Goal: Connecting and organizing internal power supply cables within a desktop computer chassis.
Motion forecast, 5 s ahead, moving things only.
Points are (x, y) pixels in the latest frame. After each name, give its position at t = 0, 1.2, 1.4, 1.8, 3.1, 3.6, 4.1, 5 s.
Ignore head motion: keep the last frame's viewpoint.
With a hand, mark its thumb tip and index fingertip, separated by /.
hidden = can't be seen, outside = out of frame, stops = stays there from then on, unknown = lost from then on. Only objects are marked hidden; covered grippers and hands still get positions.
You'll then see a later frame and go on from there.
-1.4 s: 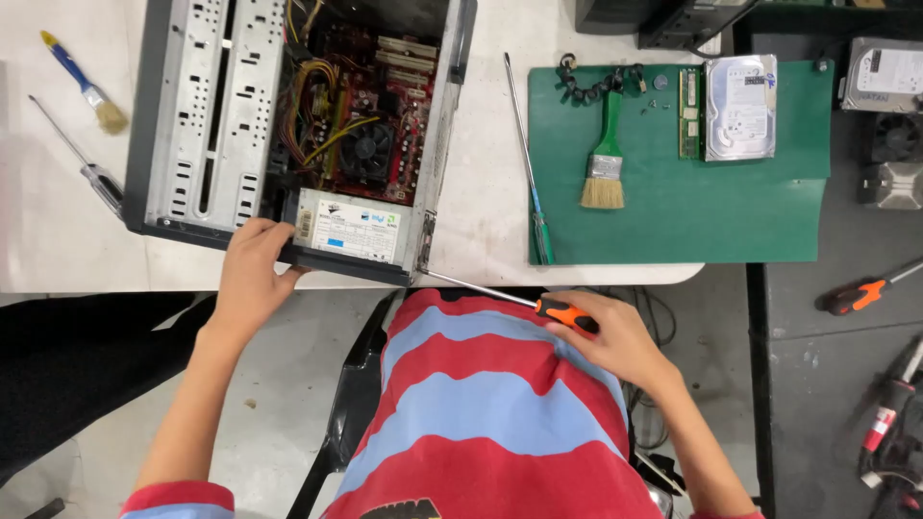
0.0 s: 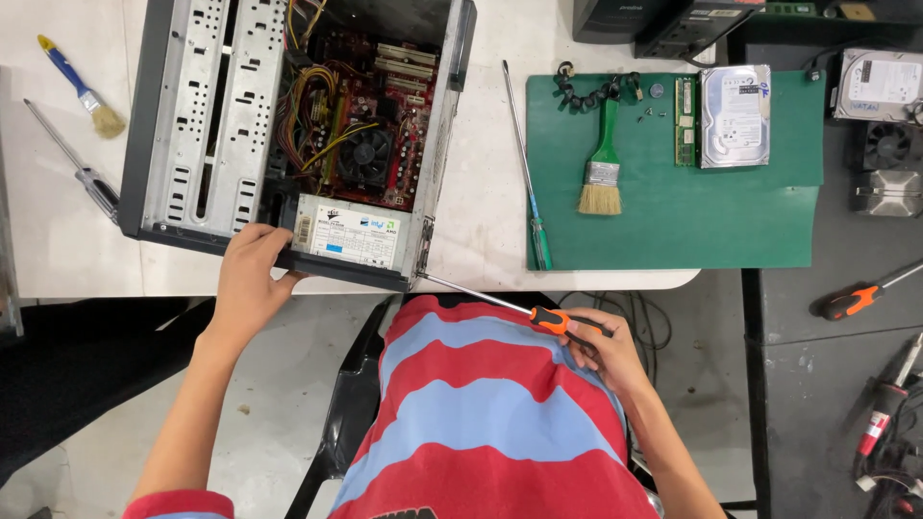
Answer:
orange and black screwdriver: (531, 313) (536, 308) (539, 298) (534, 308) (531, 311) (531, 305) (535, 305) (540, 284)
right hand: (567, 323)/(557, 311) (602, 278)/(559, 290) (590, 315)/(580, 282) (607, 296)/(574, 306) (551, 326)/(549, 308) (554, 327)/(556, 306) (579, 305)/(561, 301) (611, 282)/(588, 267)

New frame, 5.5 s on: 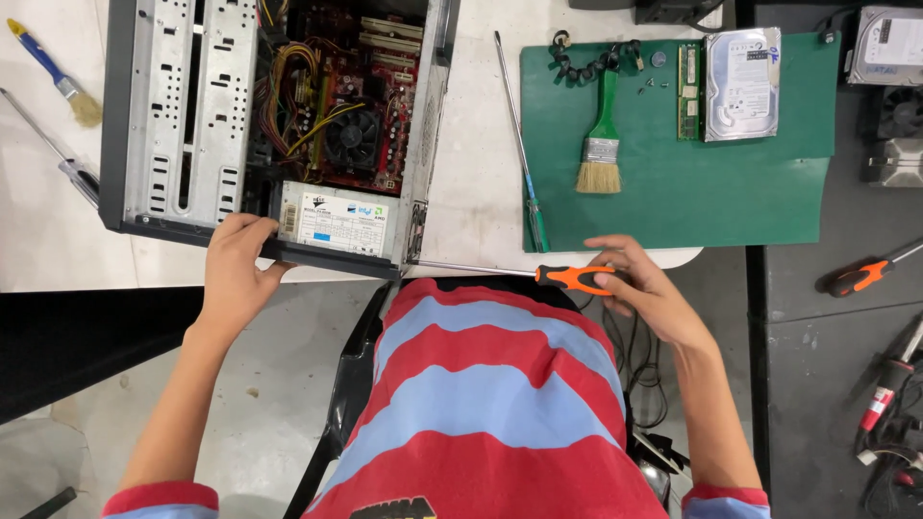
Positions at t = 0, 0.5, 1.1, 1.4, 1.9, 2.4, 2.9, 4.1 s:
right hand: (598, 275)/(590, 240) (595, 266)/(581, 244) (589, 294)/(593, 251) (633, 282)/(576, 264) (589, 305)/(576, 263) (590, 286)/(598, 229) (590, 265)/(587, 224) (578, 289)/(592, 235)

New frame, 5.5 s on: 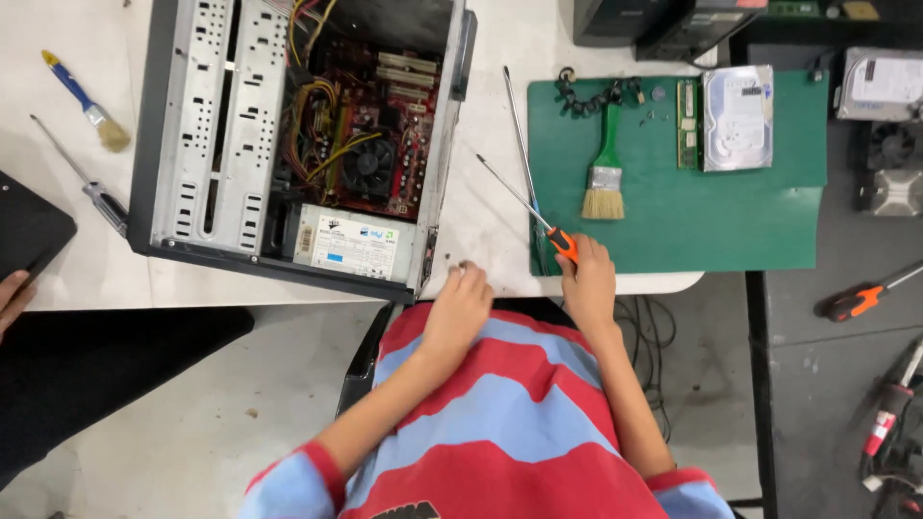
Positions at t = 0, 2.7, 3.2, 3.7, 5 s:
orange and black screwdriver: (545, 225) hidden hidden (566, 242) (528, 300)
small metal screw: (461, 267) (389, 127) (415, 117) hidden (442, 273)
left hand: (486, 295)/(483, 287) (377, 101)/(373, 119) (358, 86)/(380, 128) (337, 89)/(371, 133) (327, 298)/(295, 248)

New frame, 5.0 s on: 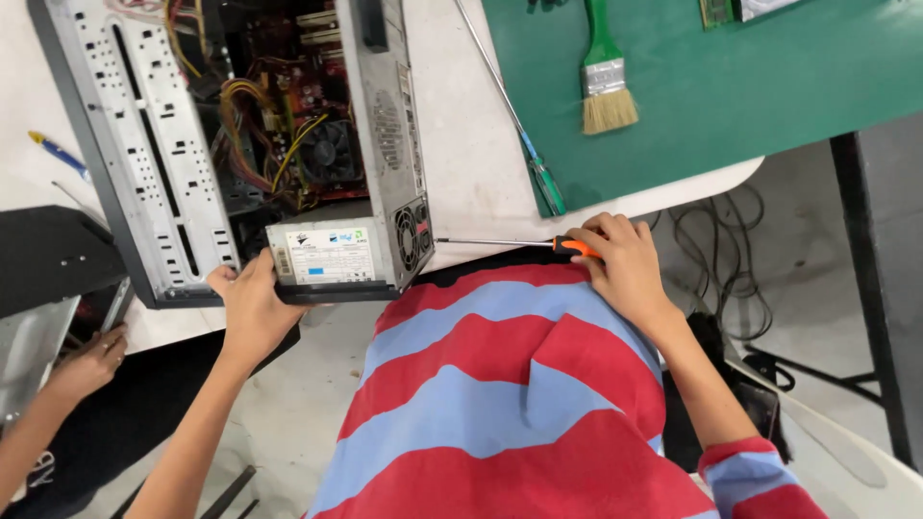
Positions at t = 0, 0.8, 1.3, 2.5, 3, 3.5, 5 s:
orange and black screwdriver: (541, 244) (533, 256) (533, 257) (433, 256) (432, 252) (435, 243) (535, 253)
left hand: (331, 297)/(284, 258) (310, 294)/(280, 289) (311, 291)/(279, 292) (313, 289)/(281, 285) (317, 292)/(286, 288) (316, 294)/(281, 284) (324, 300)/(286, 279)
right hand: (572, 255)/(571, 238) (564, 264)/(565, 253) (563, 268)/(562, 252) (447, 293)/(447, 280) (446, 290)/(448, 277) (453, 282)/(450, 268) (564, 270)/(553, 250)

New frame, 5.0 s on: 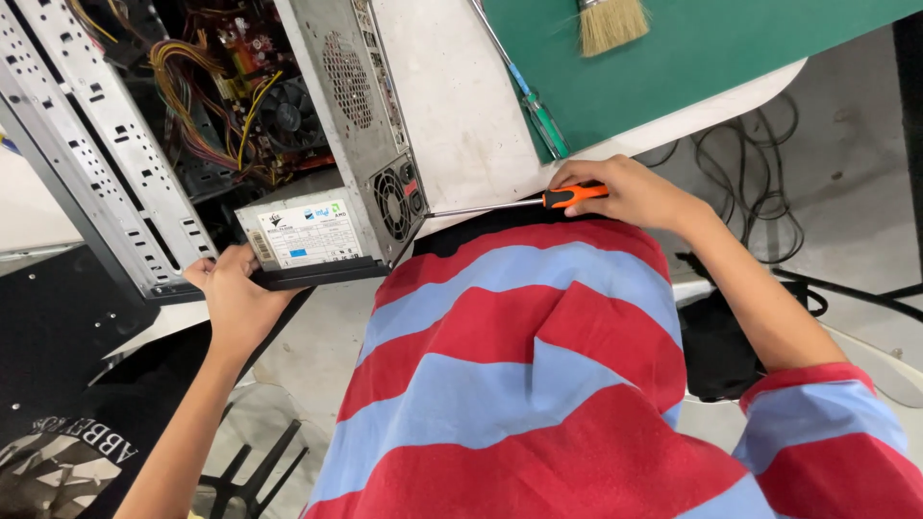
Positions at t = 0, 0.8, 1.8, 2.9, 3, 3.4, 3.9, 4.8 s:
left hand: (314, 276)/(272, 259) (317, 271)/(273, 261) (310, 273)/(281, 247) (314, 277)/(281, 242) (315, 274)/(282, 248) stops
right hand: (567, 219)/(553, 197) (616, 146)/(603, 155) (594, 157)/(621, 130) (599, 177)/(620, 154) (603, 155)/(610, 160) (622, 131)/(627, 149) (591, 180)/(585, 172) (594, 169)/(615, 144)

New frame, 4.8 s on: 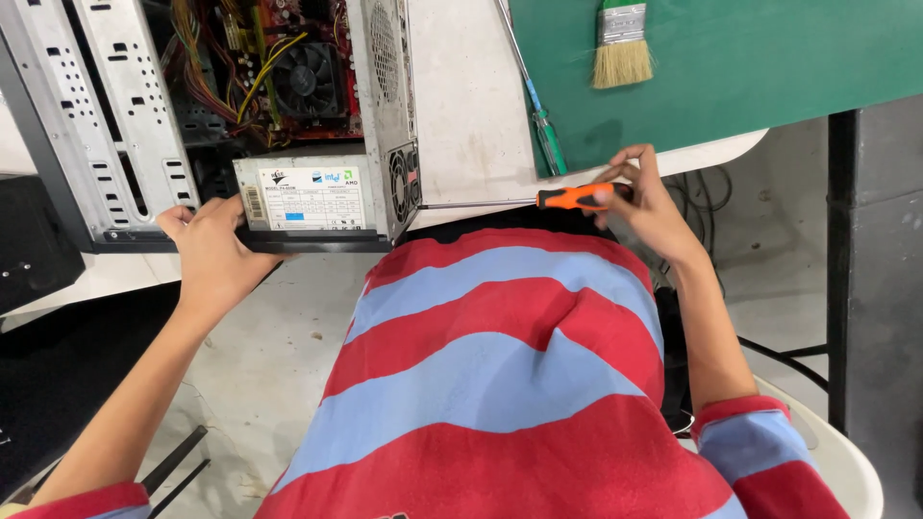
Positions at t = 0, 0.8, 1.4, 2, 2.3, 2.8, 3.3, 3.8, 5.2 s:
orange and black screwdriver: (532, 200) (532, 201) (530, 193) (630, 116) (719, 137) (704, 150) (734, 263) (786, 173) (745, 162)
left hand: (304, 244)/(273, 218) (303, 245)/(273, 220) (305, 243)/(273, 220) (303, 250)/(259, 225) (306, 248)/(252, 214) (618, 58)/(615, 9) outside outside outside
right hand: (597, 189)/(618, 170) (600, 172)/(611, 168) (593, 156)/(611, 195) (696, 151)/(648, 171) (638, 196)/(646, 173) (643, 208)/(652, 193) (674, 279)/(693, 268) (738, 199)/(718, 206) (723, 222)/(747, 188)

